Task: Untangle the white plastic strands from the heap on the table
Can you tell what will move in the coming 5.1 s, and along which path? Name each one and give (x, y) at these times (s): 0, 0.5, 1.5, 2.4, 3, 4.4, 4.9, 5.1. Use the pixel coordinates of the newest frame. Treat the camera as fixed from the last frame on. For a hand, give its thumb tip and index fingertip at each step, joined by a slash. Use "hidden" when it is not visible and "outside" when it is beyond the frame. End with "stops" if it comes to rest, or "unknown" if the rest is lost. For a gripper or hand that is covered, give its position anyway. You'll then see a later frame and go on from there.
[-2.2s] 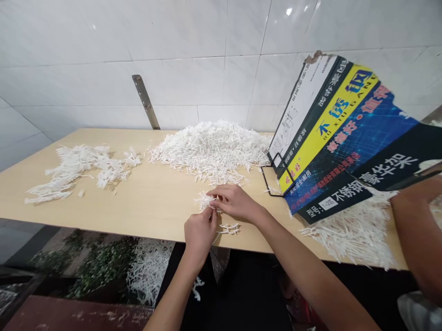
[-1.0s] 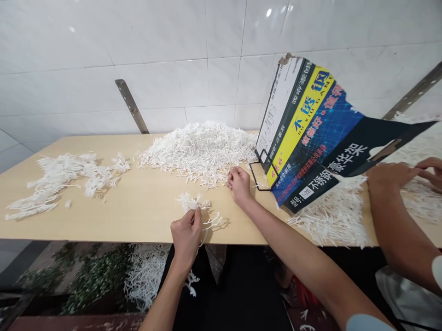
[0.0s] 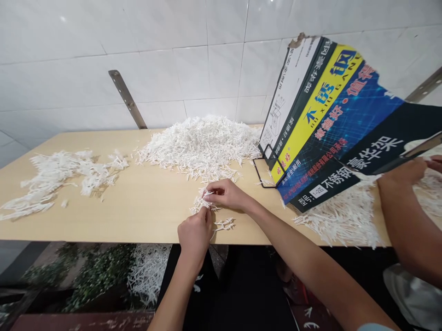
left hand: (207, 211)/(206, 218) (207, 209)/(206, 219) (207, 211)/(205, 219) (208, 210)/(205, 221) (204, 207)/(205, 214) (206, 211)/(209, 218) (204, 206)/(208, 209) (205, 207)/(208, 216)
right hand: (204, 199)/(207, 199) (210, 184)/(212, 190) (218, 175)/(211, 169) (208, 191)/(206, 195) (213, 178)/(209, 172) (227, 164)/(225, 170) (205, 184)/(206, 192) (229, 164)/(224, 175)

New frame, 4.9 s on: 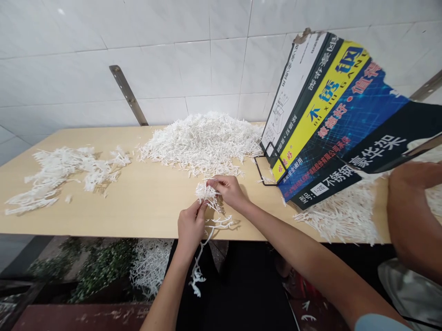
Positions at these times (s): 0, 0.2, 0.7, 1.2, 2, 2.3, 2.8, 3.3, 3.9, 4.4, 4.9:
white branched plastic sprig: (209, 200) (210, 201) (211, 199) (208, 198) (209, 200) (209, 199) (207, 200) (211, 198) (218, 203) (219, 205) (221, 206)
left hand: (206, 202)/(209, 206) (207, 204)/(209, 213) (206, 201)/(210, 210) (204, 200)/(207, 204) (204, 201)/(207, 206) (204, 202)/(208, 207) (203, 200)/(207, 199) (206, 205)/(207, 202) (206, 215)/(208, 198) stops
right hand: (207, 181)/(208, 189) (231, 161)/(226, 172) (208, 183)/(208, 187) (210, 179)/(202, 176) (204, 189)/(205, 192) (223, 166)/(221, 175) (205, 187)/(204, 192) (212, 174)/(204, 178) (208, 198)/(210, 195) (208, 202)/(206, 200) (211, 194)/(208, 199)

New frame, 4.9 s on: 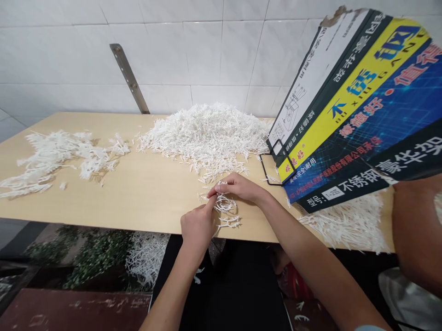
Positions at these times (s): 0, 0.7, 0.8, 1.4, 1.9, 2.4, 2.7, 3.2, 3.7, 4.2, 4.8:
white branched plastic sprig: (223, 203) (221, 203) (221, 202) (214, 203) (210, 203) (204, 208) (203, 204) (200, 202) (196, 203) (199, 204) (194, 203)
left hand: (209, 210)/(212, 195) (208, 209)/(211, 198) (208, 209)/(210, 197) (205, 202)/(207, 198) (206, 199)/(207, 208) (193, 193)/(199, 198) (204, 200)/(203, 203) (199, 197)/(199, 197) (194, 199)/(193, 200) (196, 198)/(197, 197) (193, 198)/(193, 201)
right hand: (214, 190)/(210, 196) (221, 166)/(216, 174) (219, 169)/(213, 170) (230, 159)/(224, 163) (203, 187)/(199, 187) (202, 189)/(199, 187) (208, 180)/(200, 179) (208, 188)/(208, 187) (229, 162)/(231, 160) (204, 194)/(201, 193) (223, 164)/(217, 165)

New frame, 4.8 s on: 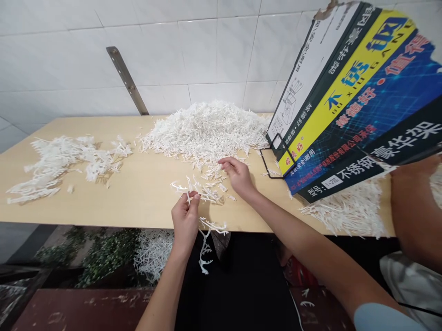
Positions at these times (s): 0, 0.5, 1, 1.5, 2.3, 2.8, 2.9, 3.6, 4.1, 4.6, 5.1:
white branched plastic sprig: (199, 199) (205, 196) (204, 196) (211, 193) (203, 197) (199, 196) (199, 196) (191, 200) (164, 252) (144, 263) (139, 263)
left hand: (198, 194)/(198, 196) (201, 192)/(202, 192) (200, 193)/(200, 194) (209, 192)/(209, 191) (195, 192)/(194, 190) (194, 195)/(194, 195) (194, 193)/(194, 193) (187, 200)/(186, 200) (140, 247)/(144, 234) (115, 262)/(116, 253) (109, 264)/(116, 249)
right hand: (225, 160)/(219, 161) (209, 183)/(210, 187) (223, 162)/(218, 166) (217, 168)/(218, 181) (207, 191)/(205, 192) (225, 160)/(219, 164) (220, 164)/(213, 162) (233, 154)/(231, 159) (231, 160)/(227, 161) (229, 161)/(226, 165) (228, 160)/(224, 167)

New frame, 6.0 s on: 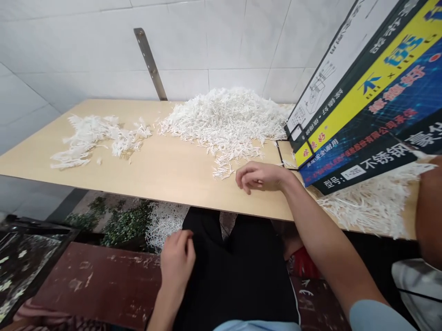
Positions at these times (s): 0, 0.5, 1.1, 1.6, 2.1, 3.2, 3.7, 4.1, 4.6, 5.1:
bushy white plastic strand cluster: (129, 139) (129, 139) (129, 139) (129, 139) (129, 139) (122, 140) (108, 80) (226, 147) (270, 149) (250, 156)
left hand: (189, 237)/(195, 235) (221, 180)/(194, 166) (223, 139)/(205, 116) (215, 138)/(203, 116) (202, 134)/(197, 121) (181, 124)/(186, 121) unknown
right hand: (243, 180)/(241, 183) (255, 143)/(252, 139) (237, 158)/(250, 136) (218, 140)/(226, 119) (223, 143)/(219, 131) (123, 128)/(127, 127) (137, 46)/(134, 58) (244, 124)/(240, 127) (280, 113)/(272, 123) (262, 120)/(256, 130)

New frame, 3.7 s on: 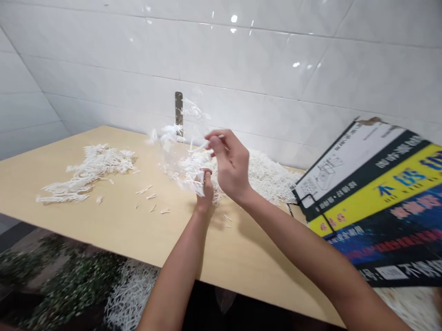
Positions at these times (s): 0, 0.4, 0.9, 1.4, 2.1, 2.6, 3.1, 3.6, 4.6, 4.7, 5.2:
bushy white plastic strand cluster: (183, 156) (254, 213) (300, 223) (279, 226) (265, 229) (260, 234) (259, 233) (259, 234) (267, 238) (273, 230) (260, 240)
right hand: (217, 137)/(206, 139) (274, 195)/(266, 194) (306, 191)/(295, 196) (288, 193)/(279, 198) (259, 203)/(254, 199) (248, 209)/(244, 203) (247, 208)/(244, 211) (249, 208)/(246, 195) (260, 203)/(259, 207) (270, 196)/(268, 203) (252, 209)/(249, 211)

